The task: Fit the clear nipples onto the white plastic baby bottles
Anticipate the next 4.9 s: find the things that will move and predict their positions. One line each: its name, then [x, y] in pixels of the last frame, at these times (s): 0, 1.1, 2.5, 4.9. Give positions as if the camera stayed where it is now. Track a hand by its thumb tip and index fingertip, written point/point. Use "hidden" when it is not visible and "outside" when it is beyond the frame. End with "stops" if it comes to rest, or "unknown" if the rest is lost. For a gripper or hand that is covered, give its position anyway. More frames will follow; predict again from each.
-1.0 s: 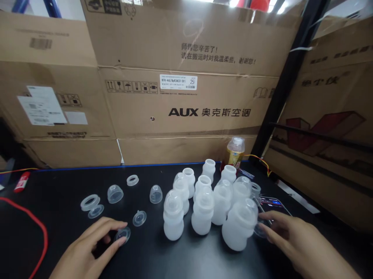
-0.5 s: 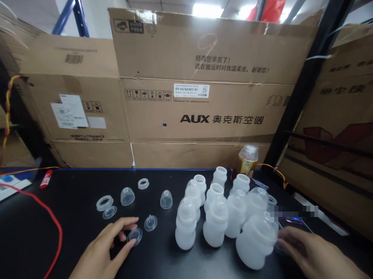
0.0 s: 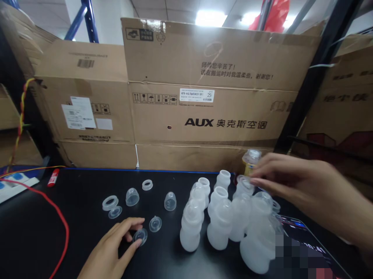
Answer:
clear nipple: [245, 183] [222, 186] [221, 185] [185, 277]
white plastic baby bottle: [218, 199] [218, 199] [216, 201] outside
left hand: [137, 238]/[144, 224] [138, 237]/[145, 225] [138, 239]/[144, 227] outside/[171, 259]
right hand: [249, 186]/[253, 188] [217, 188]/[221, 187] [222, 197]/[217, 189] outside/[173, 255]

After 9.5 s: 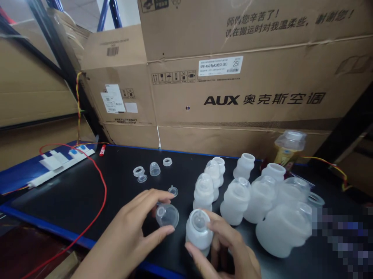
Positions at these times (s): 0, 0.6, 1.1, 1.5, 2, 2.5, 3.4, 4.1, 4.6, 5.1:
clear nipple: [200, 220] [200, 221] [200, 221] [200, 221] [200, 221] [199, 220] [196, 225] [197, 222] [195, 227] [200, 224]
white plastic baby bottle: [199, 236] [200, 238] [199, 238] [199, 238] [198, 237] [197, 235] [196, 242] [196, 241] [195, 247] [200, 244]
clear dome cap: [167, 216] [174, 225] [174, 225] [174, 225] [174, 225] [171, 220] [190, 220] [196, 219] [195, 226] [200, 226]
left hand: [168, 221]/[174, 200] [206, 226]/[213, 216] [202, 227]/[212, 216] [200, 226]/[212, 215] [200, 229]/[207, 204] [172, 222]/[177, 210] [197, 232]/[189, 195] [201, 228]/[206, 196] [202, 233]/[205, 214] [210, 239]/[211, 211]

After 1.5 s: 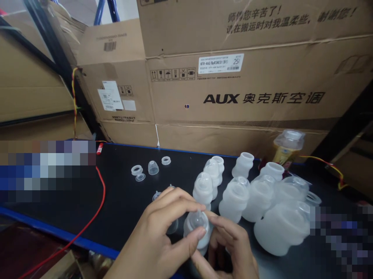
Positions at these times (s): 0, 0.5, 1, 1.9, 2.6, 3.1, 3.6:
clear nipple: [198, 221] [198, 220] [198, 220] [194, 225] [195, 221] [193, 227] [198, 224]
white plastic baby bottle: [198, 239] [196, 237] [195, 235] [194, 243] [194, 241] [193, 246] [198, 244]
clear dome cap: [173, 226] [173, 226] [169, 219] [189, 221] [195, 219] [193, 226] [198, 226]
left hand: [198, 226]/[210, 215] [198, 228]/[205, 204] [169, 222]/[175, 210] [196, 233]/[187, 195] [199, 228]/[205, 196] [201, 233]/[203, 214] [208, 239]/[210, 211]

